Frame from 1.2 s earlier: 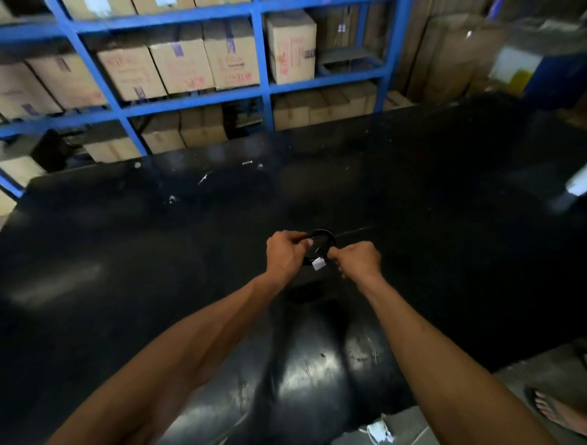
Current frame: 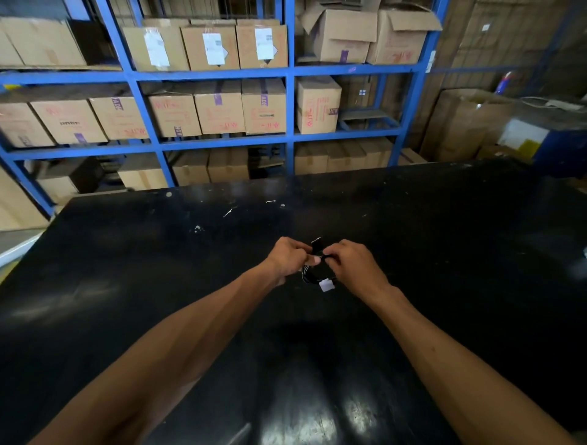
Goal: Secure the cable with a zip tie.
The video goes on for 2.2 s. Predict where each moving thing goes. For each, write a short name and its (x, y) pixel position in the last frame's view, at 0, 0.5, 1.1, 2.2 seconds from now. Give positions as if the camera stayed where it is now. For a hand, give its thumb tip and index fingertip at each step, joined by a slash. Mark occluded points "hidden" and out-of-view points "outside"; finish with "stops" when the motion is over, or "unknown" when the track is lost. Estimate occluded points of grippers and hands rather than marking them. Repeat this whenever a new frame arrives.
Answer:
coiled black cable with white tag: (317, 270) (316, 283) (297, 260) (263, 325)
left hand: (316, 263)/(314, 254) (315, 276)/(320, 271) (294, 251)/(301, 266) (248, 326)/(248, 325)
right hand: (329, 257)/(324, 249) (322, 264)/(320, 255) (322, 260)/(315, 256) (276, 325)/(281, 329)

